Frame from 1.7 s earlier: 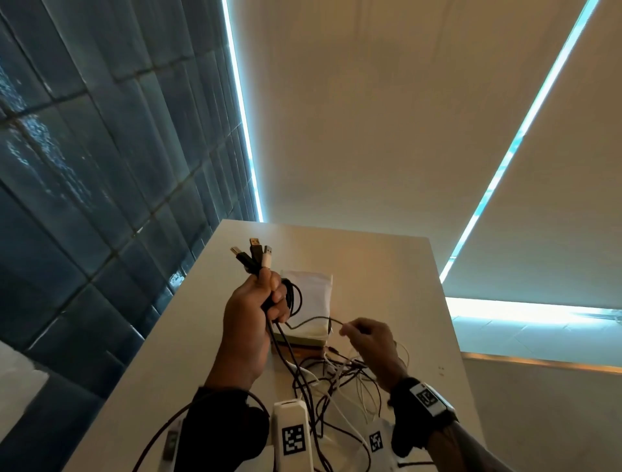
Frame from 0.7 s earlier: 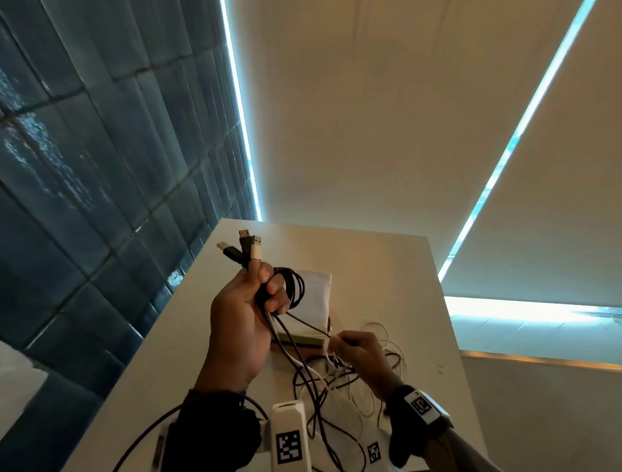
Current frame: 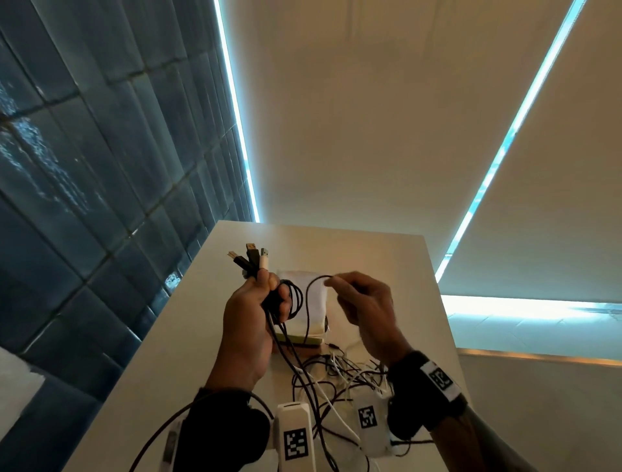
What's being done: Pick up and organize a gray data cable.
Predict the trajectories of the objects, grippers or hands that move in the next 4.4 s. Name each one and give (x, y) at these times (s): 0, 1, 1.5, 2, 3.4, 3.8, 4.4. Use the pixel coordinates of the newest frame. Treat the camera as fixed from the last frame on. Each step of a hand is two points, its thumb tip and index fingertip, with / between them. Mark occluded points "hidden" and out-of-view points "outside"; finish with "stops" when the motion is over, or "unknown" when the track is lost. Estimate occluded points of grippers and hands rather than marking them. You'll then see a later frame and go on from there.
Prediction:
bundle of black and white cables: (262, 287) (255, 282) hidden hidden hidden hidden (284, 286)
dark gray data cable: (308, 297) (389, 366) hidden hidden hidden hidden (335, 314)
right hand: (335, 281)/(327, 285) (513, 406)/(506, 420) unknown

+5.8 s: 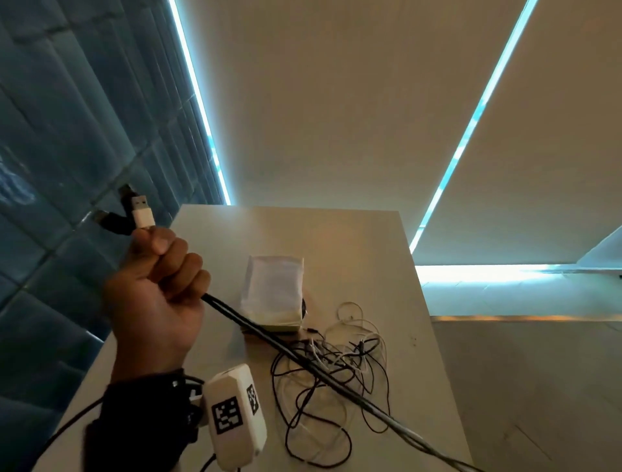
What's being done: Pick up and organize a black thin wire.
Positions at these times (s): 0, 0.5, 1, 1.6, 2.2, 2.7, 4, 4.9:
bundle of black and white cables: (160, 253) (199, 274) (208, 289) (284, 279) (218, 266) (216, 273) (213, 277) (223, 286)
thin black wire: (387, 394) (387, 394) (320, 339) (308, 317) (281, 319) (286, 315) (266, 323) (265, 294)
left hand: (162, 233)/(159, 252) (195, 251)/(201, 270) (208, 265)/(218, 285) (287, 266)/(315, 279) (221, 248)/(245, 264) (220, 254)/(244, 268) (215, 256)/(231, 275) (222, 261)/(236, 277)
right hand: (546, 421)/(570, 452) (392, 330)/(411, 347) (318, 336)/(330, 341) (293, 281)/(284, 288) (309, 325)/(310, 340) (313, 317)/(311, 328) (298, 337)/(299, 352) (273, 299)/(276, 309)

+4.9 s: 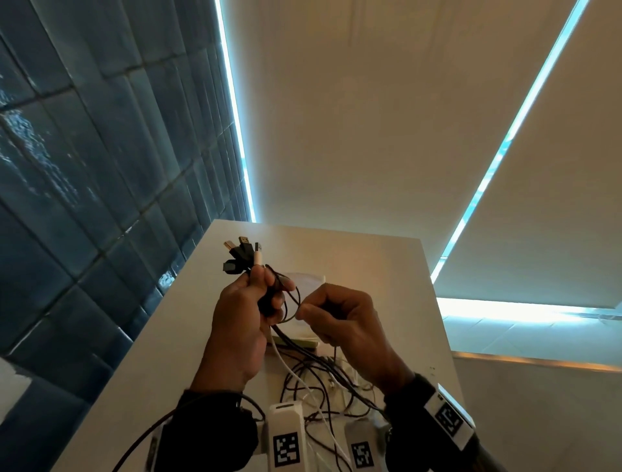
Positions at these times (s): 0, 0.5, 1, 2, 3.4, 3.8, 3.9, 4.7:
bundle of black and white cables: (259, 290) (253, 285) (248, 283) (262, 282) hidden hidden hidden (291, 293)
thin black wire: (292, 304) (297, 314) (295, 323) (299, 311) hidden hidden hidden hidden
right hand: (302, 306)/(304, 315) (324, 337)/(320, 346) (334, 360)/(334, 375) (321, 315)/(319, 337) unknown

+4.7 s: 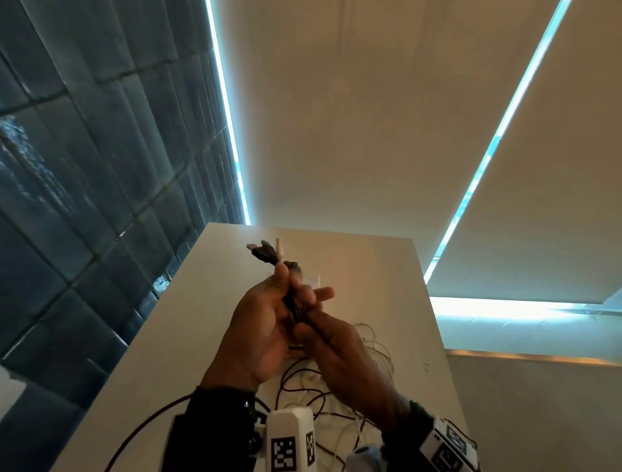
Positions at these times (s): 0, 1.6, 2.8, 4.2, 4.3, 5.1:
bundle of black and white cables: (286, 290) (234, 291) (257, 298) (259, 290) (253, 288) (237, 286)
thin black wire: (370, 376) (370, 376) (329, 339) (305, 305) (299, 306) (305, 276)
left hand: (283, 265)/(307, 284) (242, 262)/(250, 282) (267, 271)/(278, 289) (270, 263)/(291, 284) (265, 261)/(283, 287) (243, 257)/(250, 286)
right hand: (300, 322)/(285, 327) (426, 427)/(448, 435) (329, 328)/(322, 323) (324, 314)/(322, 337) (323, 322)/(323, 345) (338, 289)/(331, 303)

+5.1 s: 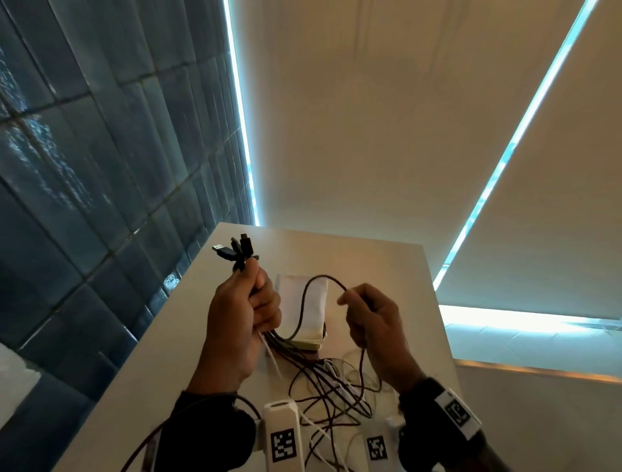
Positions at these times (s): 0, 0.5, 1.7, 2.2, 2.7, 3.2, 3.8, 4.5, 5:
bundle of black and white cables: (249, 286) (253, 281) (251, 293) (238, 275) (237, 283) (241, 291) (247, 283) (232, 285) (249, 301)
thin black wire: (316, 279) (295, 306) (299, 286) (284, 299) (277, 323) (299, 281) (284, 307) (275, 321) (297, 279)
left hand: (255, 258)/(261, 287) (253, 254)/(255, 287) (256, 266)/(264, 289) (238, 251)/(236, 276) (240, 259)/(239, 285) (246, 264)/(247, 288) (250, 261)/(248, 287) (236, 262)/(235, 291) (255, 281)/(256, 300)
right hand: (348, 294)/(341, 307) (317, 328)/(319, 347) (320, 271)/(310, 281) (306, 332)/(304, 343) (318, 343)/(321, 358) (331, 282)/(324, 290) (308, 328)/(311, 343) (315, 347)/(319, 362) (320, 298)/(319, 306)

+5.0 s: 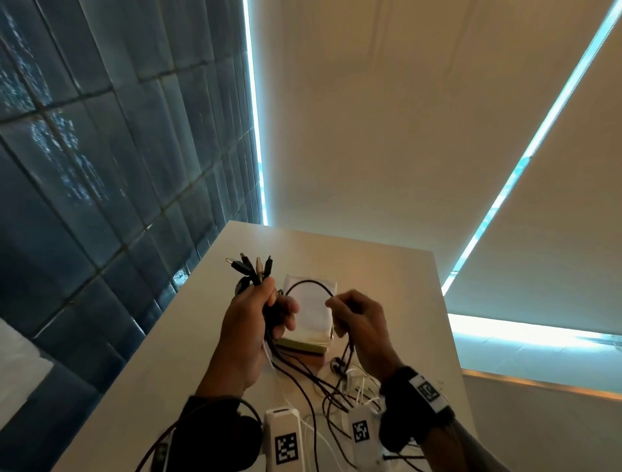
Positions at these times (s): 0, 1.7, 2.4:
bundle of black and white cables: (262, 302) (286, 282) (269, 276)
thin black wire: (309, 281) (325, 295) (363, 307)
left hand: (269, 282)/(270, 302) (288, 259)/(291, 283) (280, 256)/(289, 282)
right hand: (332, 302)/(330, 310) (474, 354)/(472, 352) (455, 341)/(449, 346)

